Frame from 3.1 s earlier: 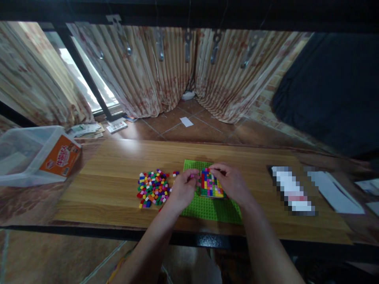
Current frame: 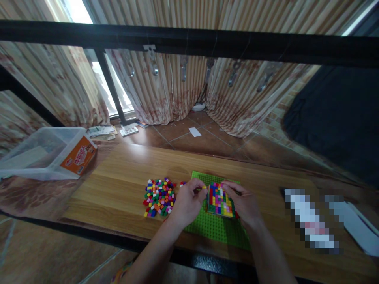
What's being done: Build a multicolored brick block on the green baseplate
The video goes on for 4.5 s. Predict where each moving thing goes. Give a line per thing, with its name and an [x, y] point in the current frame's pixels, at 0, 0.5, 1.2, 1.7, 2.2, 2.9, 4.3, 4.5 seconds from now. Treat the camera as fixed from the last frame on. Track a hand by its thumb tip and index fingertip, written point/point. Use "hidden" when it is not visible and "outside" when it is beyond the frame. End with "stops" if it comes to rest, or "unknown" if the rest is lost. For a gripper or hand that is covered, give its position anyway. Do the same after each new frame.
right hand: [223, 185]/[221, 184] [221, 186]/[220, 186] [227, 185]/[224, 181] [230, 185]/[225, 184] [229, 185]/[224, 185] [228, 186]/[223, 185] [215, 183]/[215, 181] [214, 212]/[218, 184]

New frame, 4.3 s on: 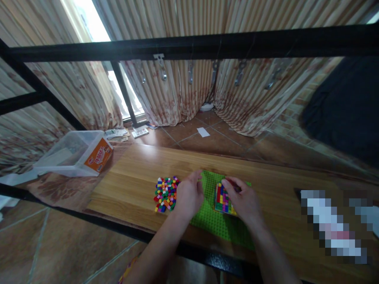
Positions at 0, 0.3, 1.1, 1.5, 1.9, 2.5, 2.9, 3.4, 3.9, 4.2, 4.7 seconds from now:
small purple brick: hidden hidden [199, 174] [201, 174] [204, 179] [221, 189] [234, 183] hidden hidden hidden hidden
left hand: [199, 183]/[203, 174] [191, 184]/[192, 181] [200, 177]/[202, 176] [206, 177]/[203, 175] [207, 181]/[206, 180] [224, 190]/[219, 195] [215, 182]/[214, 185] [217, 186]/[223, 186] [217, 189]/[225, 185] [219, 191]/[225, 184] [214, 183]/[218, 184]
right hand: [223, 181]/[223, 180] [222, 209]/[226, 183] [230, 199]/[233, 173] [232, 186]/[230, 176] [248, 188]/[244, 183] [225, 190]/[217, 187] [236, 184]/[233, 184] [223, 183]/[221, 182] [221, 182]/[222, 179] [220, 182]/[221, 179] [224, 181]/[226, 176]

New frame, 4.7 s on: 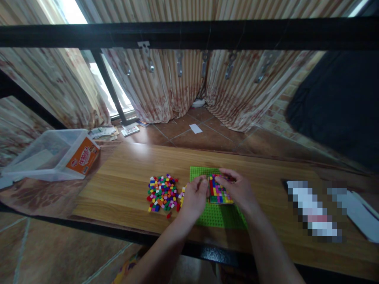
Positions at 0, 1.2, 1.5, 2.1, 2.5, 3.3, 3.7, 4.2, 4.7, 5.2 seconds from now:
left hand: [207, 179]/[211, 180] [199, 174]/[198, 171] [207, 180]/[206, 173] [207, 181]/[207, 174] [210, 183]/[208, 174] [203, 183]/[201, 173] [185, 180]/[185, 170] [149, 194]/[153, 195] [151, 212]/[152, 208] [153, 209]/[156, 208]
right hand: [217, 177]/[218, 171] [222, 176]/[220, 176] [216, 179]/[215, 177] [215, 178]/[216, 174] [215, 178]/[215, 175] [265, 184]/[260, 182] [254, 212]/[248, 207] [193, 208]/[188, 198] [190, 187]/[185, 188] [187, 190]/[185, 192]

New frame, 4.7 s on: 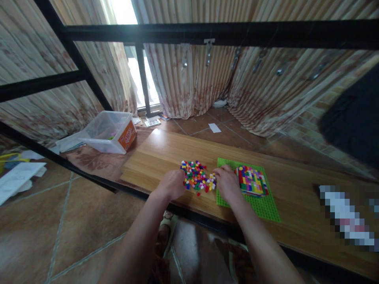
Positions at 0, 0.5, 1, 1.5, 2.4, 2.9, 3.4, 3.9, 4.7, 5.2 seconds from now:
small blue brick: hidden hidden hidden [203, 169] [223, 169] [219, 166] [218, 166] [219, 168] [220, 169] hidden
left hand: [183, 187]/[183, 185] [184, 185]/[186, 186] [190, 185]/[190, 184] [205, 173]/[202, 173] [241, 168]/[234, 175] [235, 163]/[228, 170] [234, 165]/[228, 171] [235, 166]/[229, 172] [237, 167]/[231, 174] [238, 167]/[233, 174]
right hand: [217, 174]/[211, 175] [216, 174]/[213, 176] [202, 184]/[198, 181] [212, 175]/[209, 173] [236, 169]/[233, 170] [264, 166]/[259, 165] [254, 167]/[246, 166] [254, 167]/[247, 167] [251, 167]/[251, 162] [254, 165]/[253, 161]

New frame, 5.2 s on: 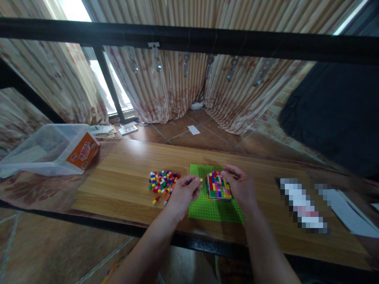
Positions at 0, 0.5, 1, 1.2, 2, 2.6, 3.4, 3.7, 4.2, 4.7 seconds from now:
small yellow brick: [201, 180] [203, 180] [223, 174] [219, 176] [217, 174] hidden hidden hidden hidden hidden
small blue brick: hidden hidden hidden [191, 184] [194, 183] [198, 185] [204, 183] [206, 180] [209, 183] [235, 174]
left hand: [204, 178]/[201, 185] [206, 179]/[203, 186] [201, 183]/[201, 181] [198, 189]/[200, 180] [203, 186]/[200, 182] [208, 188]/[206, 192] [207, 190]/[208, 175] [207, 182]/[206, 181] [210, 186]/[208, 184] [206, 182]/[202, 182]
right hand: [222, 171]/[222, 166] [204, 181]/[200, 181] [224, 174]/[221, 176] [222, 175]/[219, 177] [219, 174]/[219, 171] [216, 175]/[216, 172] [206, 183]/[201, 183] [208, 181]/[203, 176] [210, 184]/[208, 180] [234, 176]/[232, 173]

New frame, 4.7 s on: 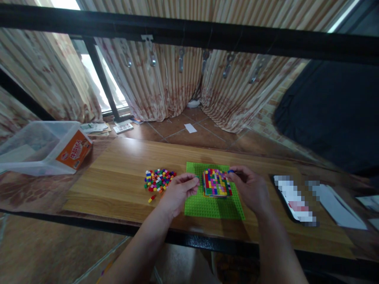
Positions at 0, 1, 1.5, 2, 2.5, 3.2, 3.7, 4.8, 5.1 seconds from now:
small blue brick: [230, 171] [217, 172] hidden hidden hidden hidden hidden hidden hidden
small green brick: hidden hidden hidden hidden hidden hidden [206, 184] [207, 173] hidden
left hand: [202, 180]/[198, 180] [202, 180]/[197, 180] [202, 180]/[197, 180] [204, 182]/[199, 182] [205, 182]/[202, 180] [207, 186]/[206, 185] [207, 184]/[205, 186] [205, 183]/[205, 181] [206, 187]/[209, 175]
right hand: [229, 173]/[228, 170] [216, 174]/[217, 171] [217, 170]/[215, 168] [215, 170]/[214, 170] [216, 174]/[209, 170] [207, 184]/[201, 182] [207, 186]/[204, 183] [209, 175]/[210, 175] [209, 175]/[211, 175]

